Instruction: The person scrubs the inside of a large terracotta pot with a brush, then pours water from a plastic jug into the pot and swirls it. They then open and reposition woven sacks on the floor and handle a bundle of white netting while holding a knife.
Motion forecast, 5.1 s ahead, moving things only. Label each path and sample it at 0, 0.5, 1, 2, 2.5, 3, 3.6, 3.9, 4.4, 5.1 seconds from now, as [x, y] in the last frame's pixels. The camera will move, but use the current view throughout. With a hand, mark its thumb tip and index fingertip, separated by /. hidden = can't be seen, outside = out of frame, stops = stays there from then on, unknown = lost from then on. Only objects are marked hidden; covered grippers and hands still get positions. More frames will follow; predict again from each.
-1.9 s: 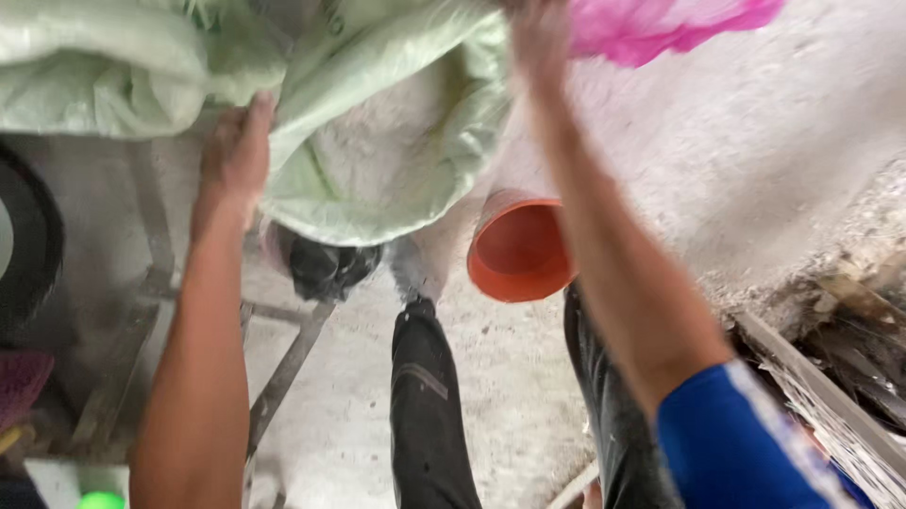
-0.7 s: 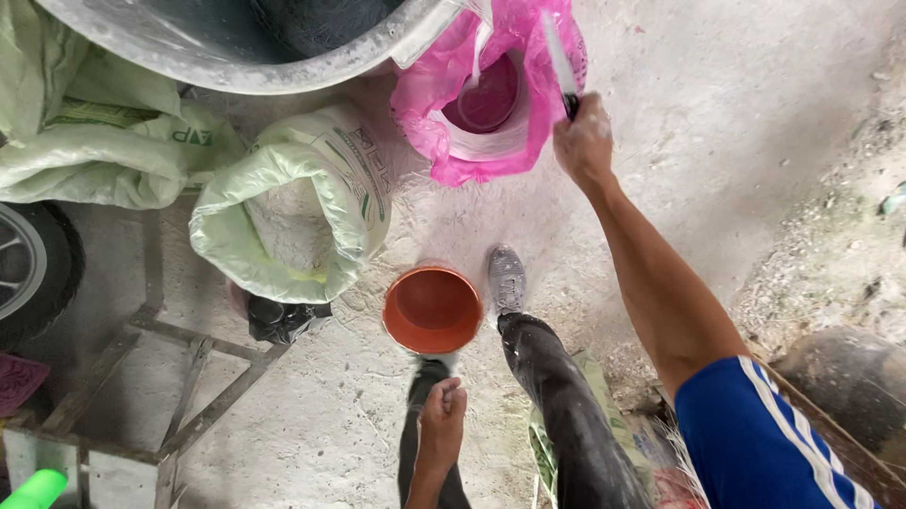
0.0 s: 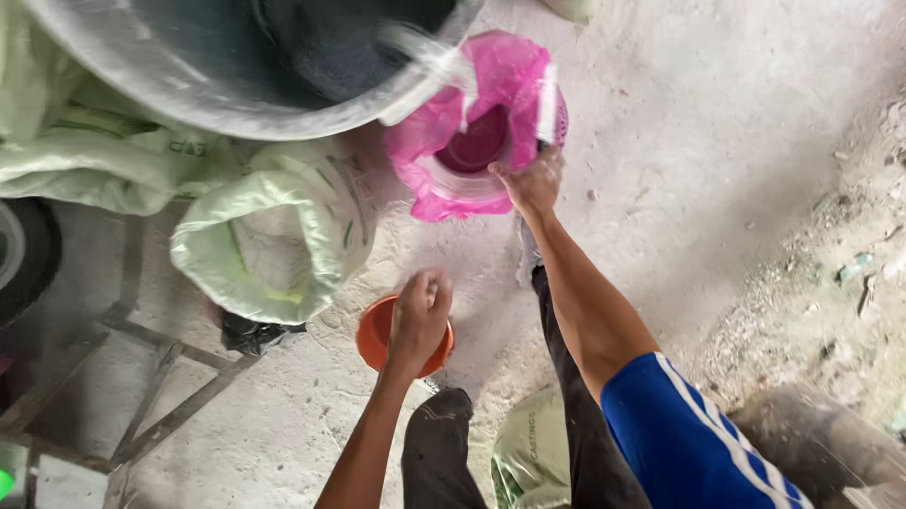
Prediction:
black-handled knife: [546, 110] [634, 115] [610, 122] [608, 149] [708, 179] [835, 177] [694, 56] [626, 106] hidden hidden
bundle of white fibre netting: [464, 181] [464, 181] [464, 181] [458, 180] [481, 166] [468, 235] outside outside outside [653, 426]
pink plastic bag: [477, 127] [497, 118] [492, 129] [463, 110] stops
left hand: [450, 278]/[444, 271] [528, 196]/[519, 201] [530, 145]/[527, 141] [540, 135]/[527, 137] [522, 150]/[487, 166] [500, 330]/[473, 331] outside outside outside outside
right hand: [492, 146]/[556, 125] [591, 145]/[605, 143] [583, 154]/[591, 156] [571, 172]/[584, 181] [672, 199]/[683, 222] [792, 201]/[817, 232] [687, 53]/[694, 50] [618, 118]/[662, 123] [524, 145]/[603, 175] [437, 162]/[465, 201]

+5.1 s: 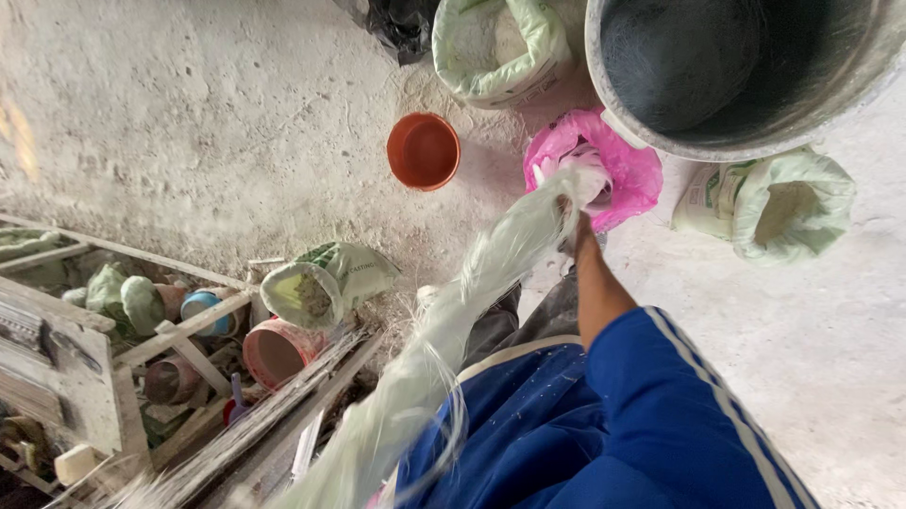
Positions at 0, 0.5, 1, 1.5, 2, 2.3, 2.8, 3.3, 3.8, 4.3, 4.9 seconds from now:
black-handled knife: hidden hidden hidden hidden [546, 282] [566, 276] [601, 265] [574, 267] [538, 268] [490, 270] [593, 206]
bundle of white fibre netting: [439, 339] [420, 271] [516, 241] [531, 256] [540, 219] [549, 222] [490, 183] [376, 250] [360, 253] [474, 191] [554, 197]
left hand: [345, 465]/[322, 470] [303, 381]/[280, 384] [480, 276]/[447, 239] [561, 269]/[526, 243] [551, 245]/[564, 247] [560, 274]/[556, 281] [490, 265]/[503, 265] [355, 336]/[374, 329] [338, 300]/[340, 303] [502, 217]/[521, 188] [570, 269]/[575, 269]
right hand: [569, 184]/[545, 203] [574, 211]/[572, 235] [531, 254]/[542, 285] [471, 329]/[475, 325] [540, 305]/[560, 291] [545, 252]/[549, 238] [604, 267]/[612, 274] [553, 245]/[558, 232] [565, 202]/[604, 180] [527, 291]/[524, 242] [600, 250]/[650, 198]

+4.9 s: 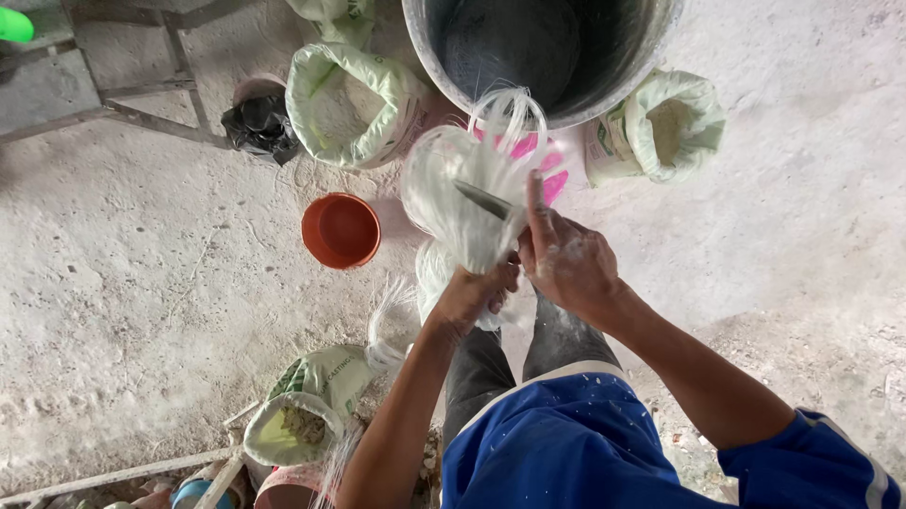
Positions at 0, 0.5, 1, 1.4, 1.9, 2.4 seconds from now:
black-handled knife: [493, 204] [596, 132] [496, 234] [661, 154] [651, 224] [687, 259]
bundle of white fibre netting: [460, 212] [427, 213] [428, 201] [427, 237] [464, 240] [338, 192]
left hand: [510, 270]/[515, 267] [476, 259]/[478, 271] [472, 262]/[472, 244] [487, 237]/[493, 245] [509, 248]/[510, 256] [391, 253]/[399, 257]
right hand: [523, 240]/[536, 172] [568, 185]/[597, 148] [504, 208]/[504, 219] [631, 137]/[633, 142] [622, 207]/[670, 222] [660, 249]/[663, 260]

